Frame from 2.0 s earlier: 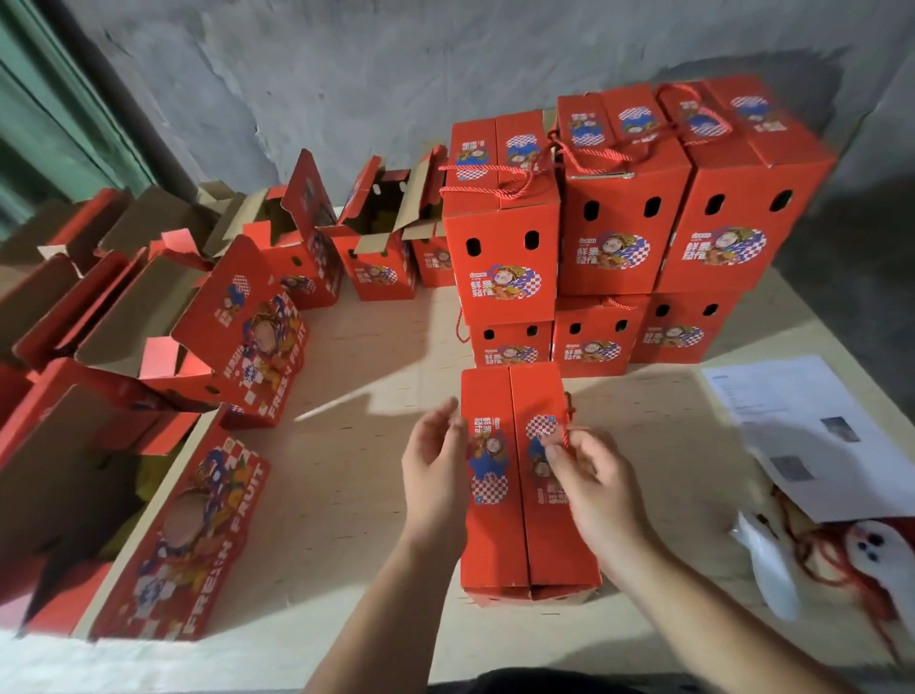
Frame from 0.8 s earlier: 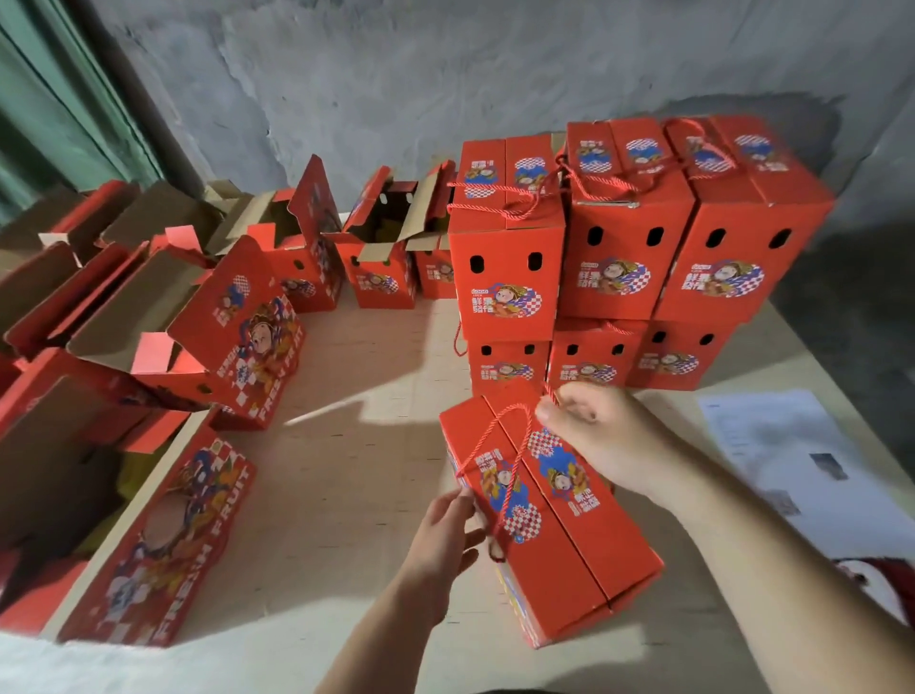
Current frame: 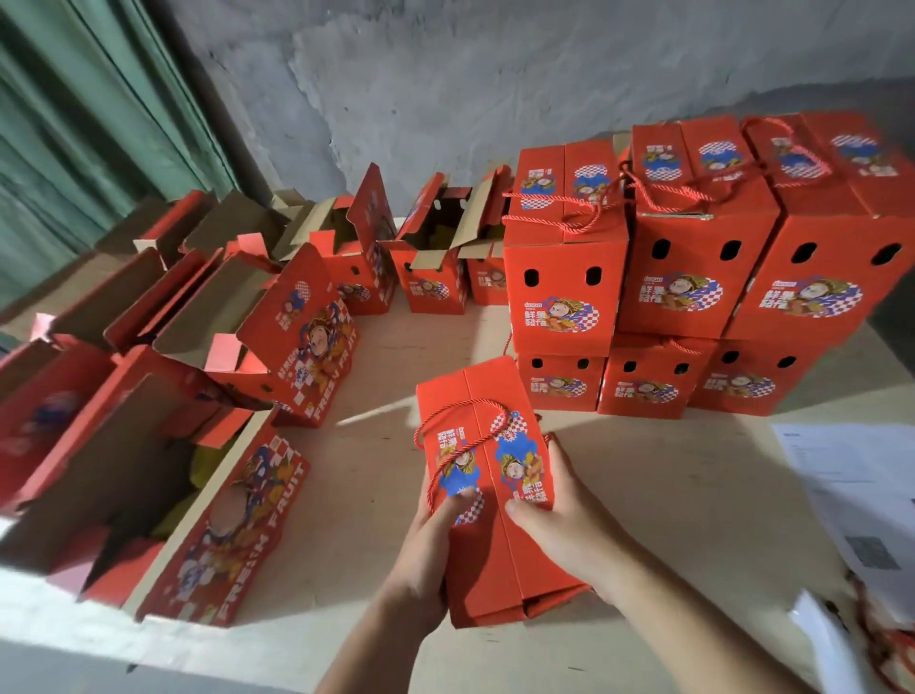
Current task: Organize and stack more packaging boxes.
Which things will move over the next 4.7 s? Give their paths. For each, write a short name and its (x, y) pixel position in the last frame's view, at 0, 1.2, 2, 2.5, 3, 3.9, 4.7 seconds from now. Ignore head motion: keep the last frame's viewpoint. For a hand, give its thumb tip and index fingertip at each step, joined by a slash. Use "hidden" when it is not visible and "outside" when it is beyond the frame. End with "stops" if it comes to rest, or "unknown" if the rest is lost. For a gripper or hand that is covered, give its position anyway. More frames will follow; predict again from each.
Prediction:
red fruit gift box with rope handle: (493, 489) (480, 316) (472, 334) stops
red fruit gift box with rope handle: (179, 508) (179, 508) (179, 508) (73, 524) (74, 521) (486, 514) (566, 510)
left hand: (485, 498)/(484, 484) (439, 328)/(448, 318) (177, 513)/(194, 492) (90, 557)/(119, 547) (131, 594)/(162, 558) (465, 535)/(476, 482) (495, 525)/(494, 489)
right hand: (511, 499)/(517, 437) (453, 362)/(451, 338) (182, 546)/(157, 506) (185, 528)/(120, 473) (193, 483)/(186, 504) (530, 540)/(550, 547) (655, 413)/(662, 433)

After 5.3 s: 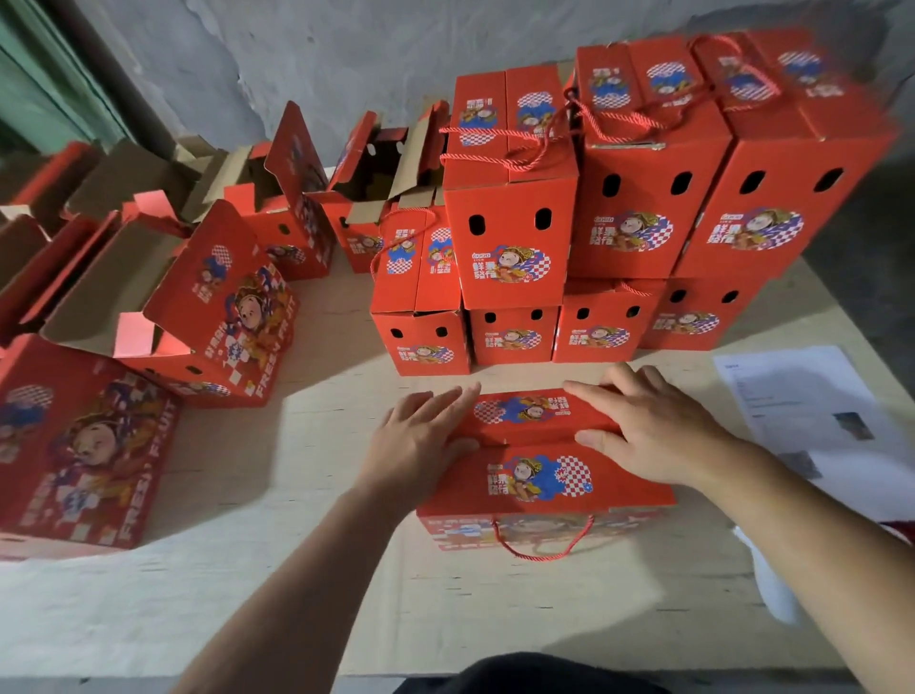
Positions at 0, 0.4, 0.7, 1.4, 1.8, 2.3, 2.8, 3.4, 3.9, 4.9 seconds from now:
red fruit gift box with rope handle: (540, 465) (532, 467) (527, 470) (530, 470) (531, 475) (525, 475) (518, 477) (511, 474) (515, 475) (524, 477)
left hand: (477, 439)/(470, 383) (498, 453)/(482, 388) (492, 446)/(476, 391) (494, 450)/(478, 391) (489, 443)/(476, 390) (494, 443)/(478, 391) (502, 482)/(495, 423) (493, 473)/(488, 441) (514, 550)/(506, 502) (494, 510)/(476, 436)
right hand: (578, 432)/(567, 375) (567, 445)/(577, 371) (571, 441)/(580, 378) (533, 495)/(543, 459) (532, 485)/(549, 458) (566, 444)/(589, 378) (527, 477)/(550, 381) (523, 450)/(545, 377) (608, 410)/(642, 394) (533, 528)/(582, 443)

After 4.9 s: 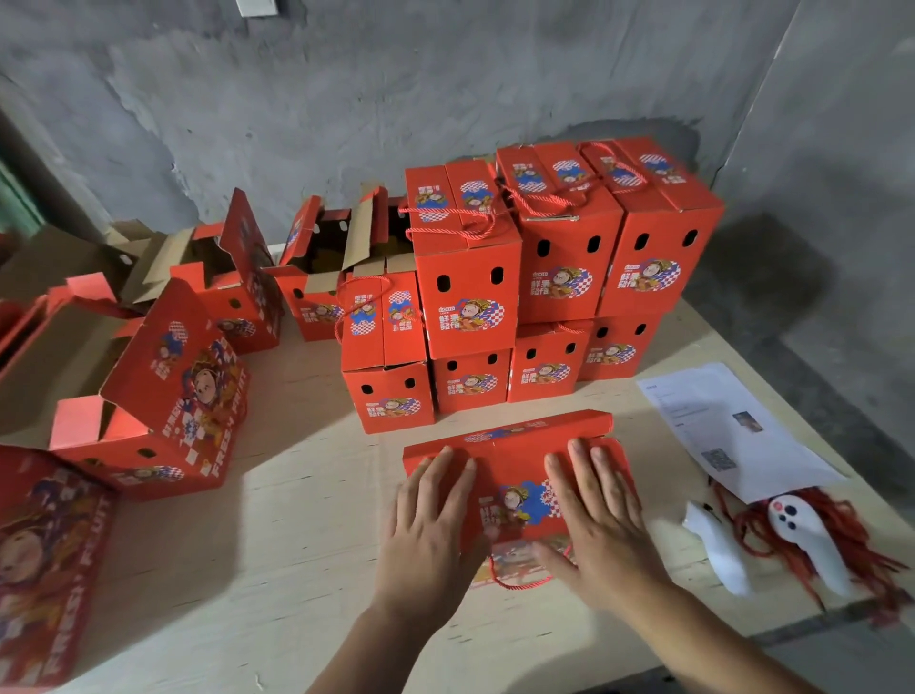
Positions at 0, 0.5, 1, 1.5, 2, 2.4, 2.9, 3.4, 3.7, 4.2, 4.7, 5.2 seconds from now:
red fruit gift box with rope handle: (515, 494) (525, 499) (516, 499) (549, 520) (517, 493) (515, 493) (514, 491) (512, 492) (509, 494) (509, 501) (507, 496) (479, 392)
left hand: (495, 527)/(468, 463) (477, 464)/(467, 428) (473, 426)/(447, 434) (551, 534)/(540, 567) (491, 511)/(502, 524) (459, 518)/(442, 485) (502, 547)/(463, 476) (502, 539)/(465, 462) (497, 529)/(462, 444) (487, 571)/(451, 490) (477, 517)/(426, 455) (322, 383)/(368, 366)
right hand: (530, 540)/(558, 456) (540, 538)/(561, 452) (542, 540)/(544, 454) (542, 479)/(577, 439) (498, 434)/(495, 416) (508, 444)/(518, 431) (540, 499)/(540, 456) (536, 487)/(548, 462) (529, 476)/(531, 424) (518, 522)/(547, 463) (581, 452)/(582, 460) (658, 306)/(611, 321)

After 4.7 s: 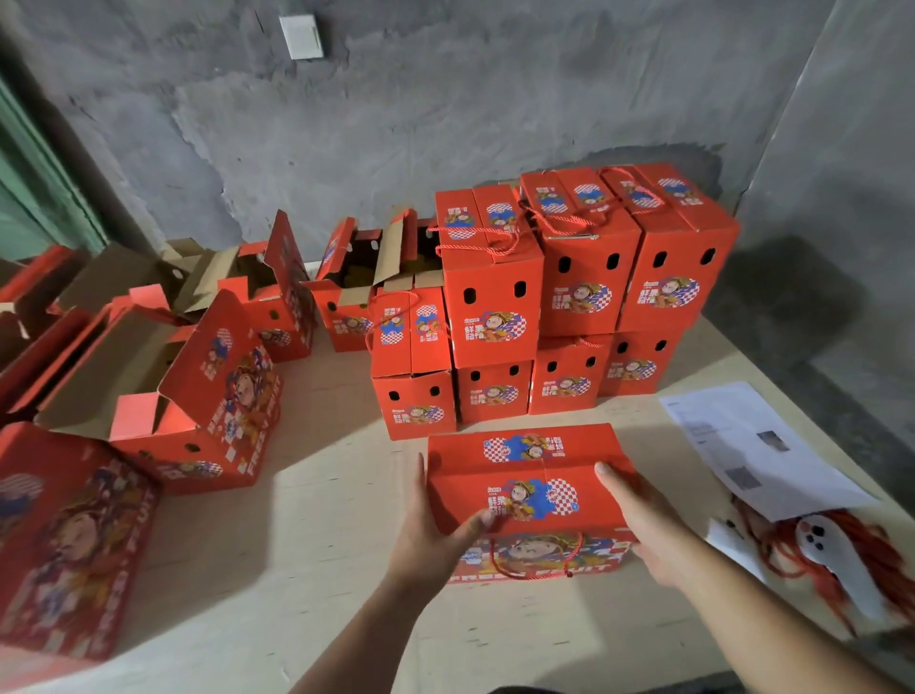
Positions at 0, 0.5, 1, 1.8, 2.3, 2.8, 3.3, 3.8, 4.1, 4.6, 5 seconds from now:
red fruit gift box with rope handle: (526, 498) (501, 393) (508, 360) (530, 496) (518, 499) stops
left hand: (497, 515)/(449, 457) (360, 380)/(400, 368) (366, 322)/(398, 315) (434, 467)/(455, 465) (428, 470)/(425, 469) (410, 458)/(405, 450) (516, 539)/(487, 462) (518, 541)/(482, 470) (520, 542)/(496, 443) (520, 558)/(489, 482) (516, 547)/(491, 471)
right hand: (598, 457)/(599, 468) (668, 315)/(626, 331) (658, 289)/(603, 303) (627, 443)/(605, 447) (590, 485)/(590, 451) (562, 521)/(591, 458) (537, 547)/(543, 468) (527, 541)/(544, 441) (529, 542)/(540, 429) (526, 551)/(561, 473) (531, 548)/(562, 466)

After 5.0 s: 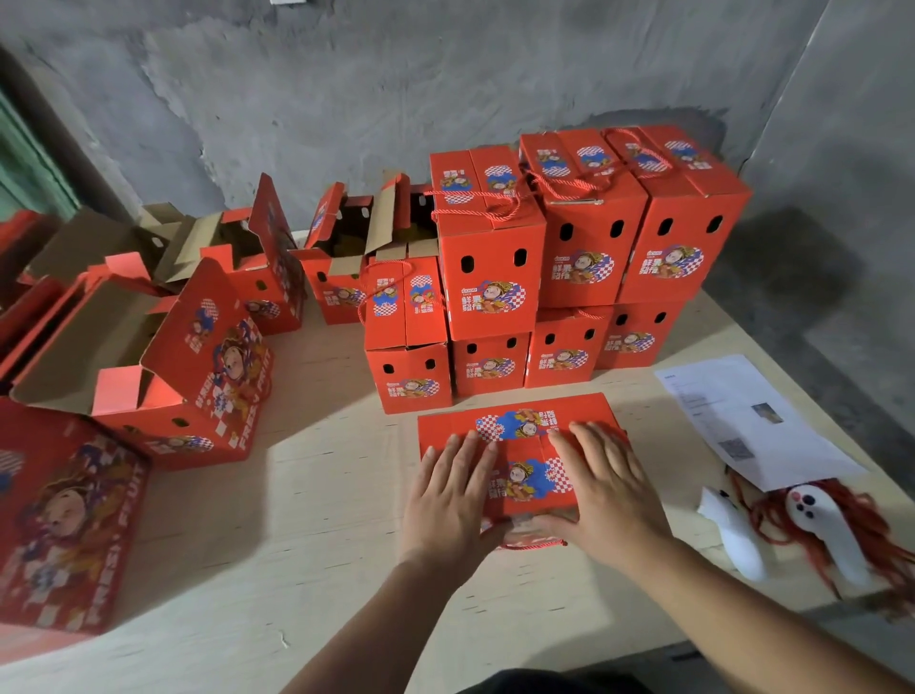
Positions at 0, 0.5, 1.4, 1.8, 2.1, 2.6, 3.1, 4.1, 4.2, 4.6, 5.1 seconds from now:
red fruit gift box with rope handle: (518, 469) (521, 467) (529, 471) (541, 471) (594, 493) (571, 501) (620, 490) stops
left hand: (515, 519)/(489, 444) (520, 511)/(489, 432) (513, 477)/(524, 433) (538, 480)/(498, 416) (637, 560)/(546, 471) (541, 540)/(553, 445) (596, 549)/(571, 464) (570, 465)/(528, 426) (570, 467)/(530, 422) (575, 468)/(532, 419) (612, 525)/(577, 479)
right hand: (529, 520)/(561, 438) (539, 515)/(556, 435) (526, 432)/(565, 378) (559, 425)/(569, 371) (577, 455)/(528, 398) (569, 489)/(579, 420) (623, 454)/(609, 400) (619, 465)/(604, 402) (618, 466)/(604, 402) (619, 470)/(606, 401) (616, 476)/(600, 409)

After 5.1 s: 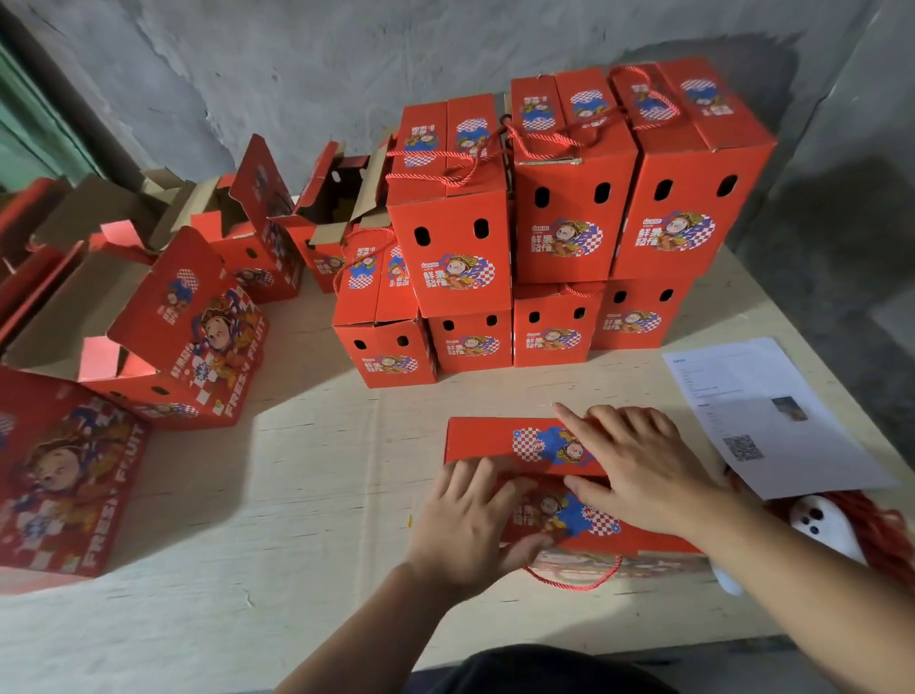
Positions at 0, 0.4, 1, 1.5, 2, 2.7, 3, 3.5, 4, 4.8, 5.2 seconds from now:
left hand: (551, 533)/(524, 479) (547, 562)/(516, 482) (551, 557)/(514, 478) (470, 478)/(457, 469) (458, 484)/(455, 466) (514, 520)/(490, 487) (551, 546)/(524, 467) (550, 551)/(524, 467) (552, 553)/(522, 467) (519, 475)/(495, 406) (524, 472)/(500, 407)
right hand: (569, 478)/(564, 402) (564, 469)/(564, 399) (587, 474)/(593, 393) (587, 475)/(600, 398) (589, 467)/(594, 396) (598, 454)/(600, 402) (598, 443)/(595, 407) (598, 443)/(595, 406) (598, 463)/(596, 412) (595, 472)/(599, 406) (595, 474)/(599, 407)

